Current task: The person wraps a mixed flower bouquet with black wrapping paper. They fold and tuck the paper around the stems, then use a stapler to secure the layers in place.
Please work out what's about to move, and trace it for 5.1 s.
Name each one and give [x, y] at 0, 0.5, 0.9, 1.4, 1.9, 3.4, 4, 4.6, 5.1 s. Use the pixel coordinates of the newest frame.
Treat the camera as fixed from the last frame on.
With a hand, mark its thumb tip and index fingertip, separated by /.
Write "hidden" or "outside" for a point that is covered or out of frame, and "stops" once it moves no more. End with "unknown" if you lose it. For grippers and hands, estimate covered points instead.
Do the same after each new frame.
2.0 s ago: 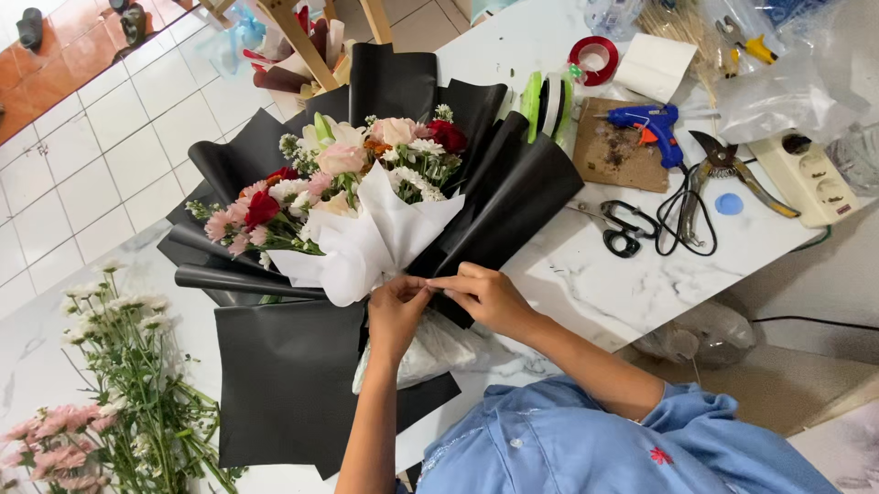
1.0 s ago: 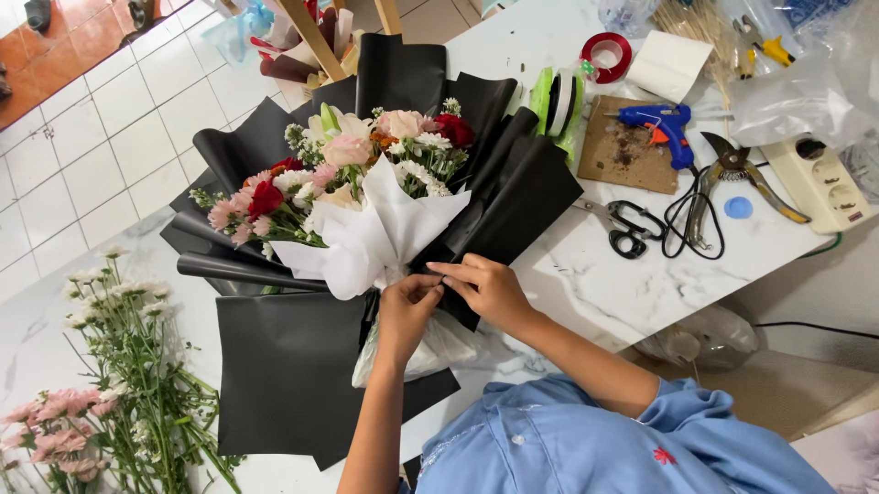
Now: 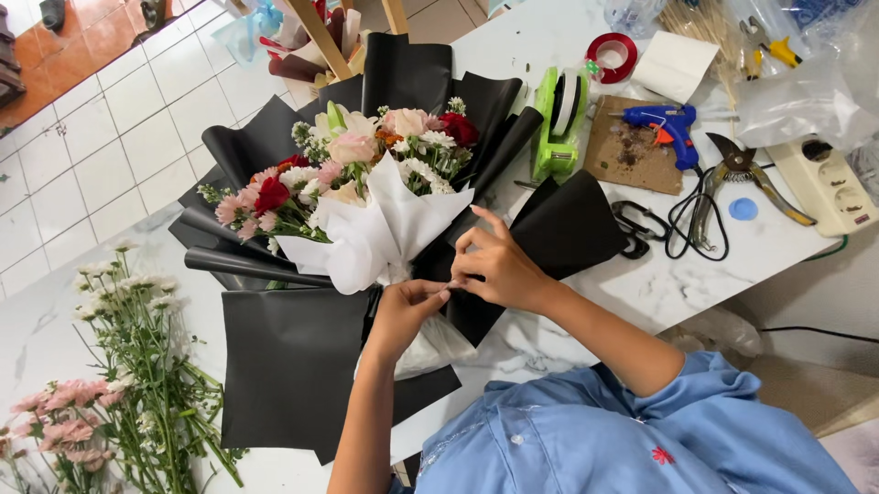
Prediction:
folded black wrapping paper sheet: [552, 237] [555, 236] [550, 247] [482, 206] [475, 214] [493, 219] stops
left hand: [452, 295]/[453, 286] [453, 290]/[450, 287] [450, 295]/[447, 296] [415, 289]/[405, 290] [400, 276]/[402, 285] [420, 278]/[419, 274] [406, 278]/[375, 282] [412, 260]/[356, 269] [437, 296]/[427, 279]
right hand: [448, 275]/[461, 278] [448, 271]/[456, 275] [450, 276]/[457, 276] [505, 282]/[508, 272] [438, 270]/[443, 269] [416, 262]/[424, 264] [416, 270]/[429, 269] [417, 263]/[426, 264] [419, 266]/[428, 272]

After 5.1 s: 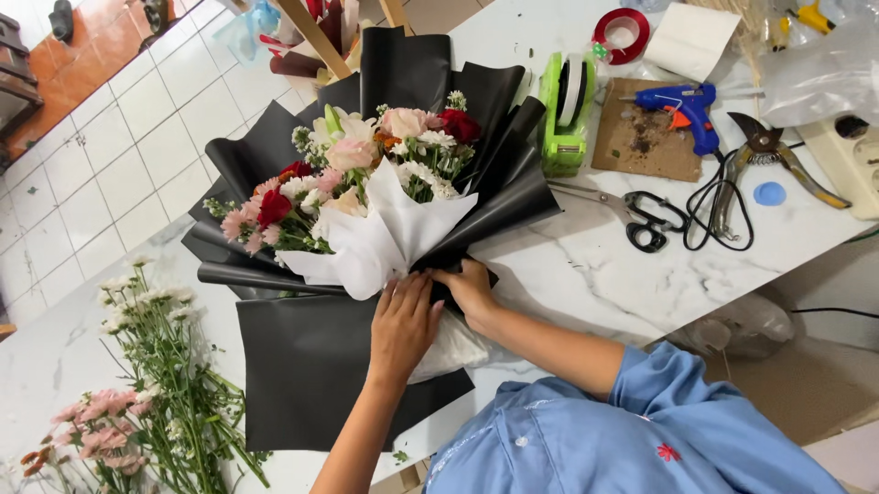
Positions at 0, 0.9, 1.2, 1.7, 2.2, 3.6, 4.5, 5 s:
left hand: [442, 298]/[431, 281] [436, 282]/[428, 272] [421, 271]/[425, 270] [424, 278]/[429, 274] [421, 275]/[428, 271] [419, 285]/[429, 279] [435, 275]/[431, 281] [440, 284]/[432, 285]
right hand: [424, 266]/[434, 271] [437, 273]/[437, 266] [433, 264]/[434, 261] [422, 256]/[432, 257] [428, 261]/[433, 267] [435, 261]/[436, 263] [440, 262]/[440, 259] [499, 257]/[491, 251]

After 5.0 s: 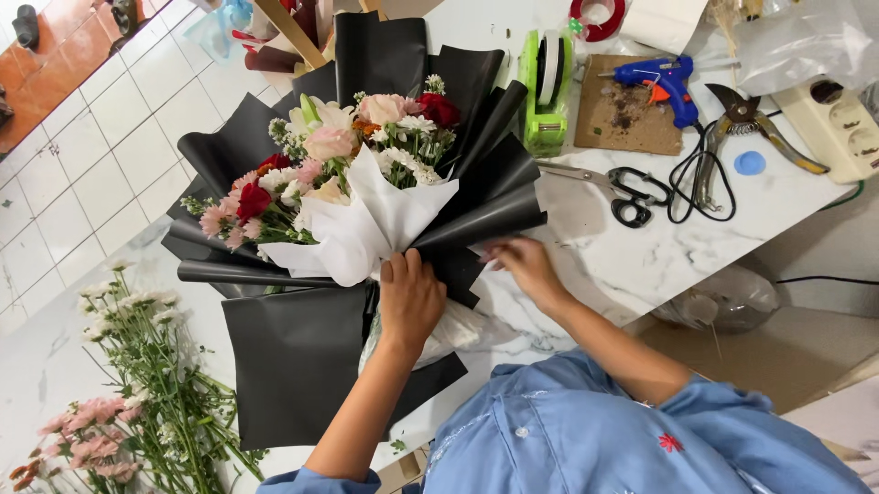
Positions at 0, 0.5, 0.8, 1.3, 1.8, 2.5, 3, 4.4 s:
folded black wrapping paper sheet: [481, 217] [465, 204] [476, 209] [467, 219] [472, 217] [464, 214] [475, 222] [450, 200]
right hand: [491, 250]/[483, 245] [502, 155]/[503, 164] [523, 183]/[514, 177] [472, 222]/[462, 210] [458, 254]/[442, 232] [462, 241]/[448, 228] [465, 252]/[472, 255] [465, 124]/[466, 136]

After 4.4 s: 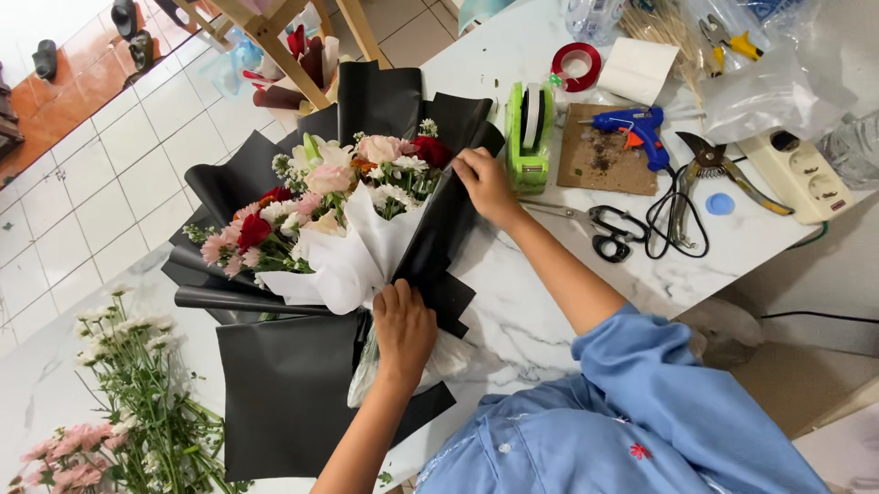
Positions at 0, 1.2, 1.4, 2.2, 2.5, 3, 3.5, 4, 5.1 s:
mixed flower bouquet in black and white wrap: [345, 220] [348, 224] [348, 225] [347, 225] [350, 224] [351, 237] [360, 242] [352, 228] [350, 226]
folded black wrapping paper sheet: [439, 231] [455, 241] [455, 240] [447, 237] [454, 237] [458, 258] [473, 262] [464, 248] [457, 243]
left hand: [423, 308]/[415, 307] [425, 311]/[421, 314] [427, 313]/[421, 312] [424, 313]/[418, 311] [424, 311]/[423, 313] [424, 319]/[429, 322] [436, 332]/[434, 322] [425, 314]/[429, 314] [426, 313]/[421, 304]
right hand: [454, 160]/[456, 171] [528, 190]/[520, 163] [535, 202]/[525, 194] [490, 211]/[508, 179] [478, 251]/[488, 231] [559, 93]/[573, 64] [565, 175]/[560, 174] [542, 217]/[543, 213] [536, 235]/[537, 224]

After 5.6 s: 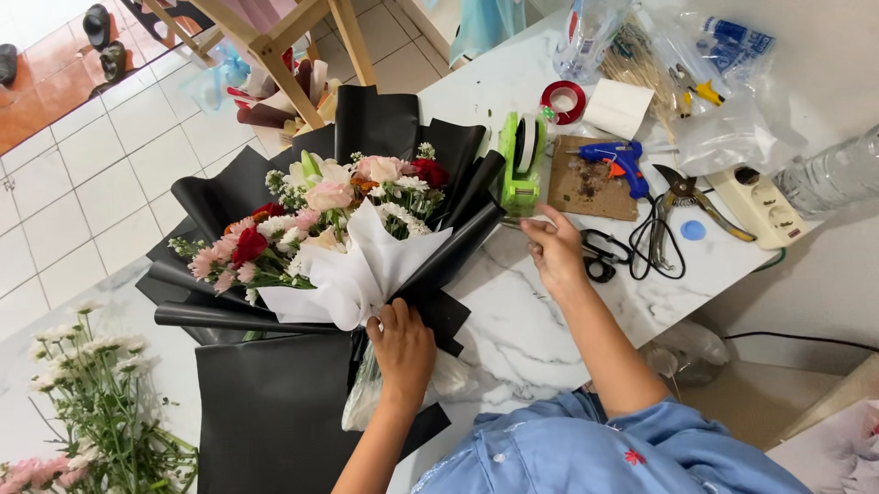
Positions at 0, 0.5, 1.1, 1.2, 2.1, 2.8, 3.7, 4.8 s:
folded black wrapping paper sheet: [450, 257] [454, 257] [453, 257] [452, 256] [448, 242] [438, 233] [434, 226] [434, 244]
left hand: [417, 331]/[415, 329] [421, 324]/[418, 331] [424, 327]/[419, 327] [419, 326]/[420, 332] [428, 320]/[419, 318] [431, 317]/[416, 312] [426, 320]/[423, 325] [424, 321]/[411, 316]
right hand: [523, 223]/[539, 204] [522, 206]/[528, 204] [522, 204]/[527, 206] [520, 202]/[527, 205] [410, 302]/[406, 298] [391, 298]/[387, 299] [377, 299]/[405, 293] [405, 305]/[408, 305]

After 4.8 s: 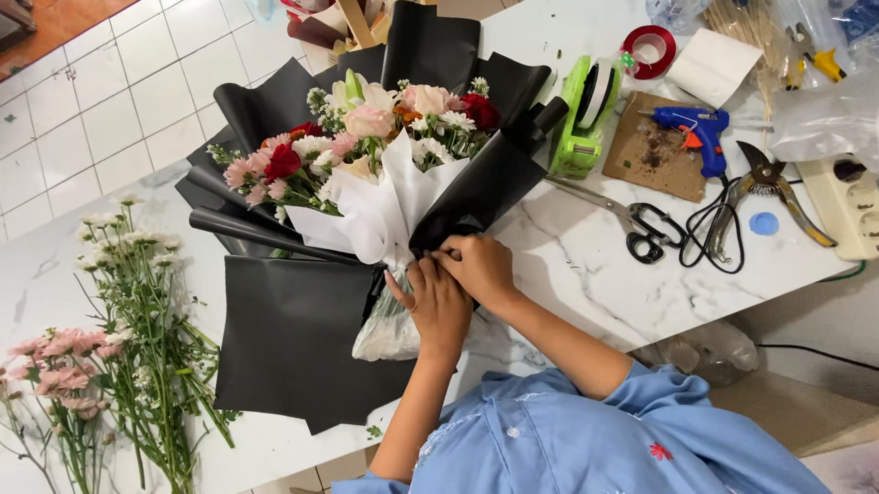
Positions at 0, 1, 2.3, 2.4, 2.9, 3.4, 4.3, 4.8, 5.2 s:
mixed flower bouquet in black and white wrap: [376, 169] [375, 171] [372, 173] [374, 171] [373, 174] [369, 173] [386, 185] [376, 179] [387, 177]
folded black wrapping paper sheet: [477, 195] [479, 206] [480, 220] [481, 218] [483, 221] [477, 217] [505, 218] [498, 202] [514, 202]
left hand: [453, 272]/[440, 266] [459, 293]/[436, 255] [442, 293]/[426, 268] [441, 293]/[426, 266] [402, 283]/[399, 281] [393, 250]/[377, 258] [426, 253]/[403, 269] [430, 236]/[408, 257] [444, 238]/[415, 260]
right hand: [436, 253]/[439, 254] [446, 255]/[446, 251] [436, 247]/[440, 248] [434, 249]/[439, 251] [423, 251]/[435, 242] [422, 249]/[439, 241] [437, 259]/[450, 248] [448, 262]/[463, 254] [465, 265]/[455, 257]

